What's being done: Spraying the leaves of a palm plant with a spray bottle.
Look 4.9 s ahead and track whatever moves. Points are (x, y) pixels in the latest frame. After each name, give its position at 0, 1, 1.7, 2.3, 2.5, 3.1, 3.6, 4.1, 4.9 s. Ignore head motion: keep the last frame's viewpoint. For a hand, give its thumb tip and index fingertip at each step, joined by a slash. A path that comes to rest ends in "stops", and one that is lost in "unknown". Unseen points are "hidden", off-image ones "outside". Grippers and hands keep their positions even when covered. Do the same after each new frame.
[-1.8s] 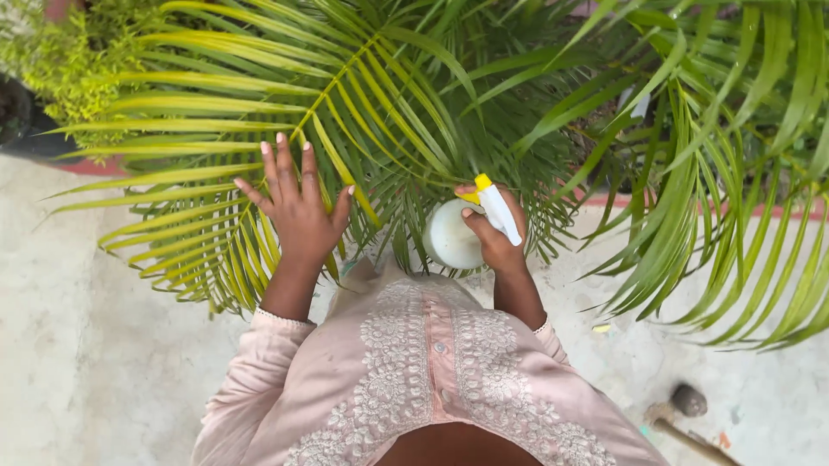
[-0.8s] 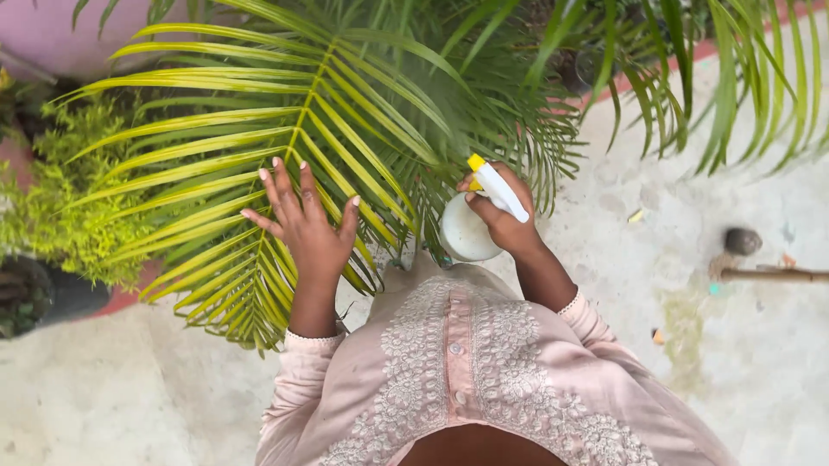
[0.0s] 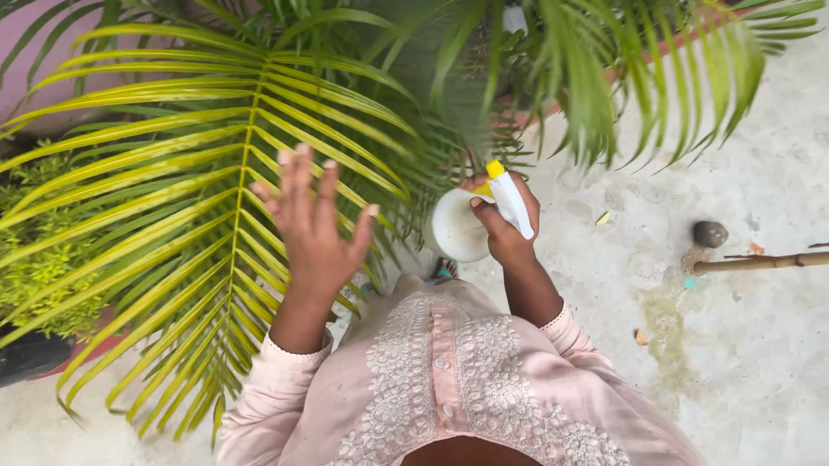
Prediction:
white spray bottle with yellow nozzle: (477, 216) (657, 197) (702, 155) (520, 144) (505, 134) (511, 102) (512, 79) (515, 78) (539, 79)
left hand: (371, 204)/(329, 161) outside (513, 60)/(493, 17) (523, 89)/(517, 16) (525, 95)/(523, 22) (499, 94)/(517, 27) outside/(292, 5) outside (533, 6)/outside
right hand: (478, 207)/(479, 182) (656, 195)/(653, 163) (696, 161)/(689, 113) (514, 131)/(519, 112) (500, 125)/(506, 102) (507, 86)/(521, 54) (503, 80)/(513, 40) (504, 74)/(515, 40) (530, 62)/(538, 53)

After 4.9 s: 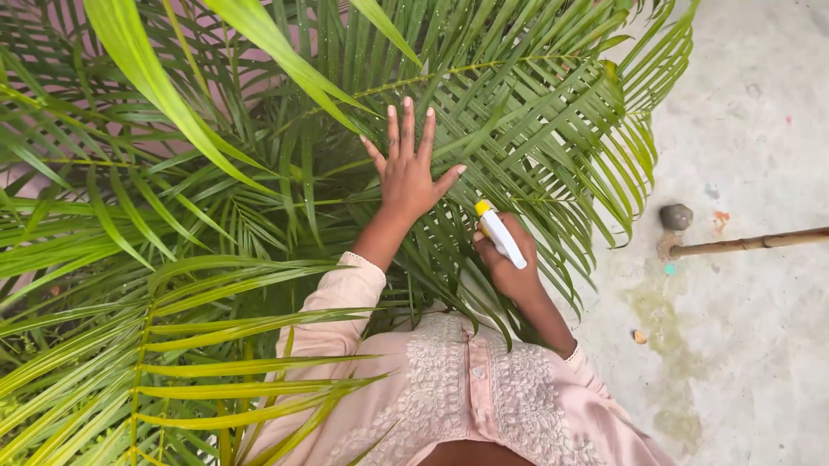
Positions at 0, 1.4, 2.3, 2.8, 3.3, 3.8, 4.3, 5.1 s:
white spray bottle with yellow nozzle: (492, 255) (490, 248) (518, 230) (530, 232) (685, 251) (464, 221) (457, 254) (492, 243)
left hand: (464, 168)/(429, 109) (463, 175)/(434, 117) (466, 171)/(436, 117) (466, 174)/(438, 119) (467, 177)/(441, 124) (472, 175)/(443, 122) (480, 208)/(453, 140) (473, 154)/(446, 101)
right hand: (477, 238)/(483, 227) (480, 234)/(482, 219) (508, 217)/(516, 194) (530, 212)/(545, 181) (802, 250)/outside (519, 188)/(542, 156) (446, 277)/(471, 192) (498, 212)/(516, 188)

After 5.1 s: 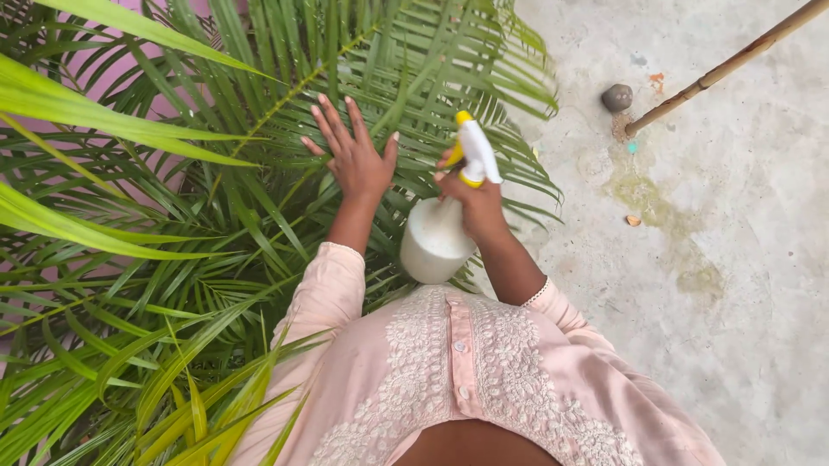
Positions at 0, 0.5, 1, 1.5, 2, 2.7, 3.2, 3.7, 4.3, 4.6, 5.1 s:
white spray bottle with yellow nozzle: (449, 212) (455, 210) (453, 206) (434, 214) (418, 206) (394, 170) (416, 174) (467, 204) (474, 214) (470, 225) (467, 253)
right hand: (441, 181)/(447, 151) (444, 179)/(451, 150) (435, 184)/(442, 156) (406, 200)/(411, 172) (387, 189)/(380, 150) (343, 161)/(330, 137) (383, 162)/(373, 133) (451, 184)/(455, 158) (456, 211)/(457, 181) (451, 223)/(453, 191) (449, 245)/(457, 215)

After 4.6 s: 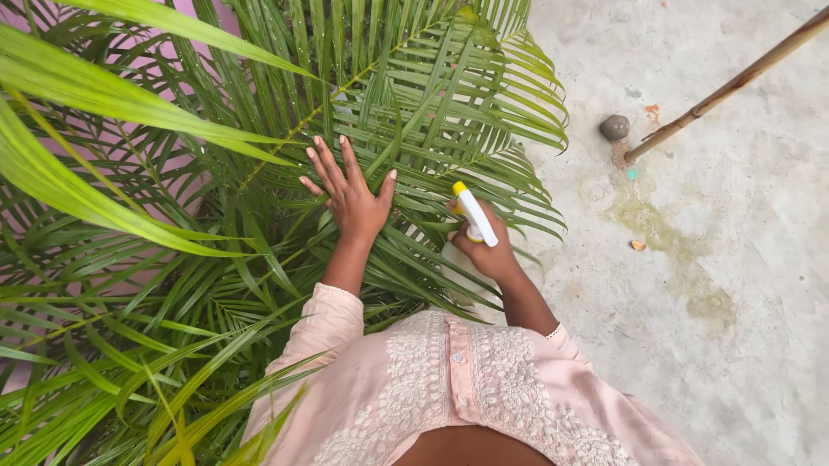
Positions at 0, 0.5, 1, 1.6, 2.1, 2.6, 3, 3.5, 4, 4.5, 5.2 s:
white spray bottle with yellow nozzle: (470, 239) (468, 267) (473, 308) (481, 308) (503, 312) (515, 324) (529, 319) (534, 312) (538, 307) (542, 307) (529, 326)
left hand: (393, 173)/(340, 138) (394, 181)/(341, 144) (391, 208)/(353, 179) (391, 207)/(346, 188) (418, 220)/(353, 210) (470, 246)/(416, 217) (478, 252)/(436, 216) (477, 249)/(448, 207) (485, 250)/(457, 207) (499, 257)/(479, 206) (479, 255)/(468, 215)
right hand: (452, 238)/(454, 207) (451, 259)/(457, 230) (457, 299)/(463, 269) (463, 301)/(463, 274) (486, 307)/(481, 279) (500, 319)/(495, 295) (512, 314)/(507, 287) (515, 306)/(511, 281) (519, 299)/(516, 273) (524, 300)/(522, 276) (511, 322)/(502, 300)

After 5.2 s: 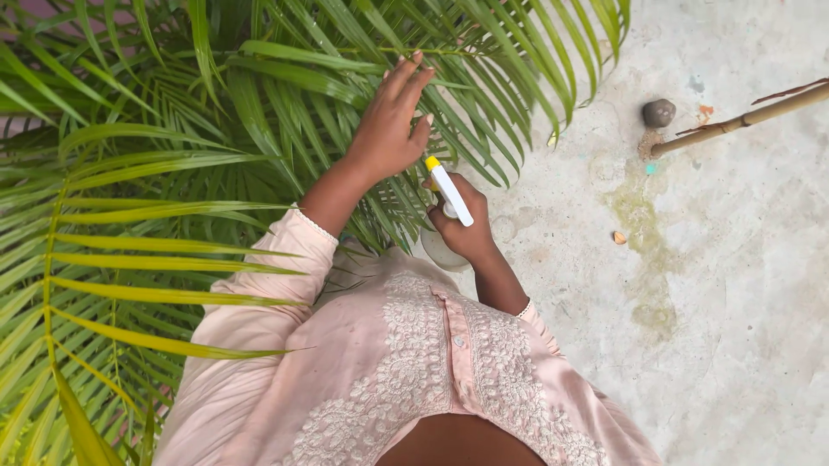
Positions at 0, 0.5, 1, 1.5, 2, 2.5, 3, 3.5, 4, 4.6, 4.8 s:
white spray bottle with yellow nozzle: (447, 220) (425, 224) (382, 237) (383, 251) (362, 263) (323, 277) (318, 275) (309, 277) (247, 282) (143, 256) (97, 276)
left hand: (425, 123)/(428, 69) (327, 107)/(239, 55) (302, 148)/(198, 96) (335, 187)/(276, 116) (312, 200)/(259, 130) (241, 172)/(218, 139) (272, 188)/(261, 159) (271, 204)/(254, 168) (202, 207)/(173, 164) (164, 235)/(206, 218) (135, 241)/(166, 215)
right hand: (431, 210)/(429, 183) (407, 220)/(400, 195) (367, 232)/(357, 208) (365, 242)/(361, 215) (344, 257)/(340, 227) (308, 273)/(293, 246) (306, 267)/(300, 244) (298, 267)/(289, 240) (244, 278)/(226, 236) (111, 246)/(112, 169) (81, 281)/(54, 171)

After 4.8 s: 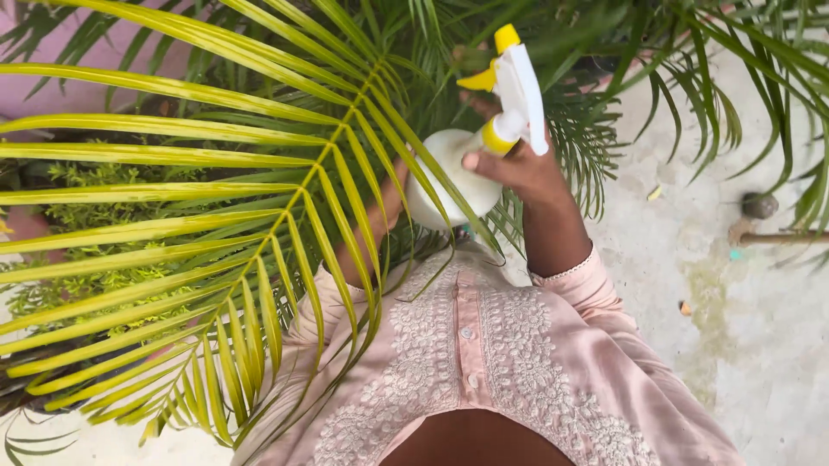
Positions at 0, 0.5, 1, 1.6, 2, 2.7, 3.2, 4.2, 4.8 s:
white spray bottle with yellow nozzle: (473, 155) (464, 143) (448, 139) (441, 130) (420, 144) (467, 83) (442, 77) (430, 96) (416, 111)
left hand: (422, 142)/(438, 130) (383, 121)/(360, 90) (341, 105)/(308, 84) (312, 169)/(373, 120) (292, 298)/(311, 126) (346, 125)/(311, 124) (336, 31)/(322, 49) outside (261, 1)/outside
right hand: (464, 154)/(499, 52) (449, 133)/(458, 35) (433, 152)/(408, 89) (417, 143)/(376, 93) (396, 162)/(354, 117) (444, 93)/(407, 20) (422, 74)/outside (403, 99)/(375, 51) (390, 112)/(370, 81)

